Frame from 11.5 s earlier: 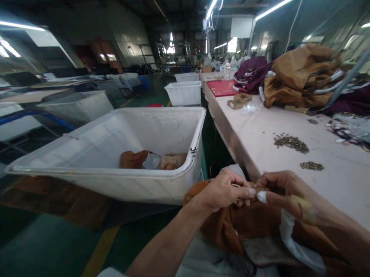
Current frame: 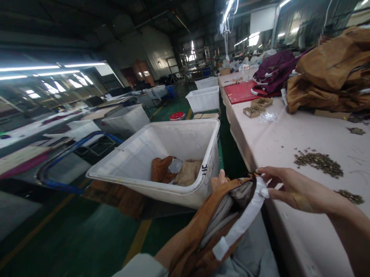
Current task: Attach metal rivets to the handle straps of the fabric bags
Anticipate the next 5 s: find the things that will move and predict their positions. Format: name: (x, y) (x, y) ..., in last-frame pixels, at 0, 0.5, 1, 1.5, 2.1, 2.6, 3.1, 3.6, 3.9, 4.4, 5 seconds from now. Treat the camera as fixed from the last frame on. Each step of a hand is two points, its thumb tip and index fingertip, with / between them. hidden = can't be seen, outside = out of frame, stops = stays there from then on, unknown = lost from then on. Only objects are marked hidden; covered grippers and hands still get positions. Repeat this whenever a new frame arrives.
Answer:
brown fabric bag with white-wrapped handle: (217, 223) (208, 219) (214, 209) (215, 202) (227, 190) (227, 193) (226, 197) (227, 198) (227, 201) stops
right hand: (266, 191)/(256, 178) (267, 181)/(256, 175) (291, 186)/(281, 191) (280, 187)/(275, 189) (294, 197)/(288, 199) (298, 162)/(298, 161) (298, 166)/(302, 171) (297, 168)/(298, 170) (300, 167)/(301, 171) (297, 198)/(288, 193) (295, 200)/(288, 196)

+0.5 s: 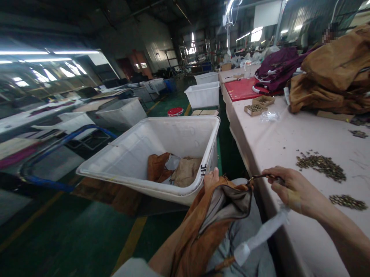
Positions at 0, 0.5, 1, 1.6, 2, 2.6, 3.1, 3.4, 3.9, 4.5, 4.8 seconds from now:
brown fabric bag with white-wrapped handle: (208, 227) (215, 217) (216, 208) (229, 194) (228, 197) (227, 202) (228, 202) (229, 205) stops
right hand: (274, 188)/(261, 180) (301, 195)/(288, 198) (288, 195)/(282, 196) (302, 205)/(293, 206) (303, 166)/(303, 165) (302, 170)/(306, 175) (301, 172)/(302, 174) (306, 172)/(306, 176) (304, 206)/(294, 200) (301, 208)/(294, 203) (301, 209)/(295, 206)

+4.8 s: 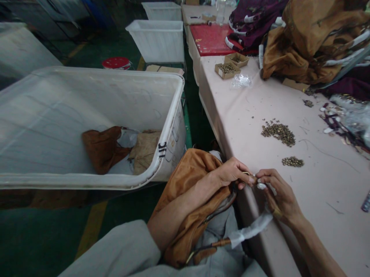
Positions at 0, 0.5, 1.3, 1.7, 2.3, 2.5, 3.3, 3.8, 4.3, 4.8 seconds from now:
brown fabric bag with white-wrapped handle: (193, 200) (192, 201) (191, 203) (191, 205) (188, 202) (190, 198) (195, 191) (195, 191) (195, 192) (199, 194)
left hand: (257, 184)/(256, 182) (258, 186)/(255, 184) (254, 187)/(257, 184) (256, 190)/(257, 188) (247, 184)/(255, 173) (258, 190)/(256, 191) (263, 186)/(260, 185) (261, 185)/(258, 184) (262, 185)/(258, 185) (266, 184)/(260, 183)
right hand: (264, 186)/(260, 185) (263, 190)/(259, 185) (265, 189)/(264, 188) (261, 190)/(264, 185) (269, 199)/(272, 189) (272, 198)/(271, 193) (284, 162)/(282, 160) (284, 162)/(283, 159) (280, 163)/(279, 163) (279, 167)/(280, 169)

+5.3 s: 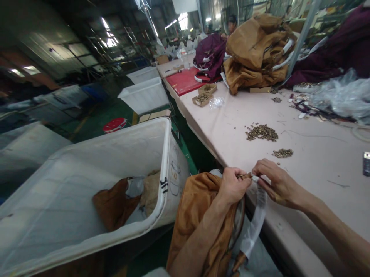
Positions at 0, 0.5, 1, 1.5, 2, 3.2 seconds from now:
brown fabric bag with white-wrapped handle: (207, 219) (206, 220) (206, 220) (208, 222) (206, 225) (201, 231)
left hand: (252, 181)/(249, 182) (252, 183)/(249, 182) (253, 184)/(252, 184) (255, 185)/(253, 186) (253, 189)/(254, 190) (241, 171)/(234, 171)
right hand: (260, 179)/(257, 180) (259, 182)/(257, 182) (259, 180)/(261, 182) (261, 182)/(261, 183) (260, 185)/(258, 184) (257, 196)/(245, 175)

